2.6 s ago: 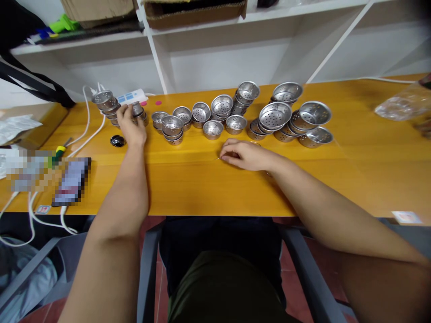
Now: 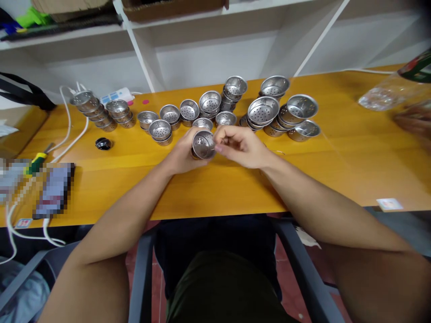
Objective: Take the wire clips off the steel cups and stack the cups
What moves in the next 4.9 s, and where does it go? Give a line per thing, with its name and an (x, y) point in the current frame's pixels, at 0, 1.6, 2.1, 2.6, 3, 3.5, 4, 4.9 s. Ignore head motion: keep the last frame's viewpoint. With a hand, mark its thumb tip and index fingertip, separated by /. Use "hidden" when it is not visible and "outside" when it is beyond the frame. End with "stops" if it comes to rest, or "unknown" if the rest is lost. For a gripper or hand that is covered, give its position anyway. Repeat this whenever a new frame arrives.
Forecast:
perforated steel cup: (203, 144) (114, 98) stops
perforated steel cup: (147, 118) (147, 118) (146, 118) (148, 104) (203, 139) (208, 147) (212, 155) (213, 157)
left hand: (209, 158)/(208, 134) (149, 106)/(119, 80) (152, 129)/(138, 107) (169, 125)/(144, 90) (206, 155)/(205, 126) (218, 164)/(214, 139) (223, 171)/(218, 146) (222, 174)/(217, 149)
right hand: (211, 148)/(222, 147) (219, 157)/(217, 159) (217, 157)/(215, 159) (215, 148)/(208, 147) (208, 149)/(194, 133) (213, 141)/(204, 134) (211, 147)/(205, 149) (209, 151)/(212, 153)

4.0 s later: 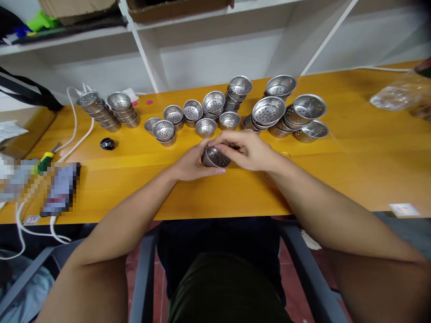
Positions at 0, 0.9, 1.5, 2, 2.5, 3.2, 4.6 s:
perforated steel cup: (216, 156) (216, 159) (209, 151) (135, 111) (141, 116) (148, 122) hidden
perforated steel cup: (152, 125) (152, 125) (152, 125) (152, 125) (152, 125) (152, 125) (152, 111)
left hand: (227, 173)/(222, 148) (226, 176)/(221, 151) (219, 168)/(213, 142) (149, 111)/(126, 101) unknown
right hand: (215, 148)/(209, 151) (213, 152)/(216, 155) (231, 120)/(230, 122) (224, 154)/(224, 158) (225, 152)/(224, 156) (224, 154)/(223, 157) (221, 140)/(216, 141)

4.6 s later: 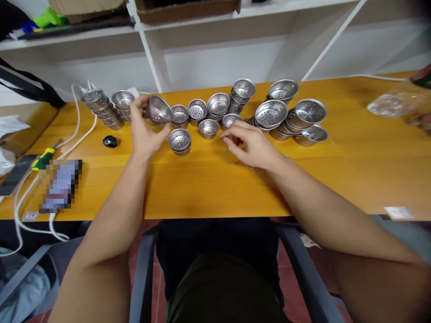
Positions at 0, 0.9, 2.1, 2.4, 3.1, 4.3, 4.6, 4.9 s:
perforated steel cup: (158, 110) (209, 137) (197, 128) (149, 110) hidden (151, 130) (154, 130) (153, 126)
left hand: (174, 127)/(148, 99) (210, 152)/(209, 124) (202, 146)/(190, 112) (164, 116)/(145, 102) unknown
right hand: (224, 142)/(218, 143) (208, 158)/(200, 145) (249, 117)/(238, 141) (217, 151)/(233, 156) (219, 153)/(227, 159) stops

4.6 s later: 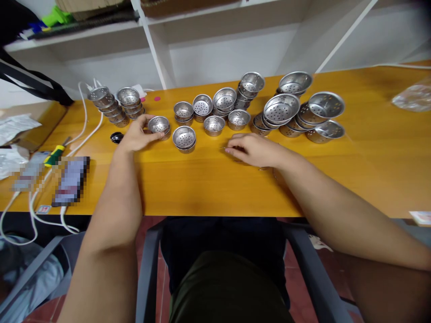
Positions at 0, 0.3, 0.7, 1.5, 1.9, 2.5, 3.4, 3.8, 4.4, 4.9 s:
perforated steel cup: (184, 137) (184, 137) (183, 137) (208, 143) (211, 144) (205, 138) (154, 115) stops
perforated steel cup: hidden hidden hidden hidden (188, 142) (188, 142) (188, 142) (188, 142) (190, 143) (204, 148)
thin wire clip: hidden hidden hidden hidden hidden (241, 149) (218, 151) (216, 153) hidden hidden
left hand: (166, 136)/(155, 121) (169, 130)/(153, 114) (189, 156)/(185, 119) (207, 161)/(215, 128) (214, 161)/(219, 136) (213, 153)/(206, 124) (168, 122)/(149, 107) (166, 124)/(151, 107) (193, 142)/(183, 127) (203, 165)/(213, 137)
right hand: (225, 150)/(232, 156) (227, 150)/(230, 155) (228, 151)/(224, 149) (215, 162)/(201, 153) (211, 155)/(224, 154) (236, 135)/(238, 142) (227, 147)/(230, 151) (220, 154)/(217, 154) (226, 148)/(229, 151) (216, 163)/(201, 159)

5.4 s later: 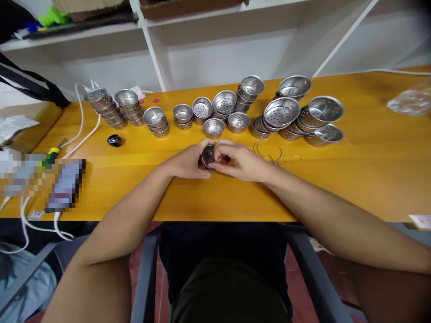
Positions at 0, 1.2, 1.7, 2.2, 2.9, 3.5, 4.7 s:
perforated steel cup: (208, 156) (150, 110) (151, 113) stops
perforated steel cup: (214, 128) (214, 128) (214, 128) (214, 128) (216, 133) (208, 138) (218, 146)
left hand: (207, 174)/(217, 153) (164, 117)/(142, 100) (167, 121)/(146, 102) (165, 122)/(151, 103) (168, 119)/(142, 90) (207, 151)/(211, 127) (214, 158)/(221, 134)
right hand: (209, 166)/(220, 164) (223, 155)/(224, 157) (222, 157)/(223, 158) (220, 158)/(222, 159) (220, 147)/(213, 139) (216, 158)/(204, 149) (211, 147)/(230, 159)

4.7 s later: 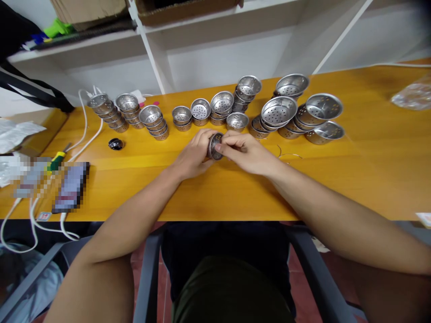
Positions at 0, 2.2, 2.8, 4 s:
perforated steel cup: (215, 146) (148, 109) (146, 95) (146, 95)
perforated steel cup: (182, 116) (182, 116) (182, 116) (191, 135)
left hand: (213, 158)/(219, 135) (151, 125)/(150, 135) (178, 132)/(175, 115) (198, 149)/(188, 119)
right hand: (208, 148)/(228, 159) (220, 156)/(220, 155) (219, 157)/(219, 156) (220, 152)/(220, 153)

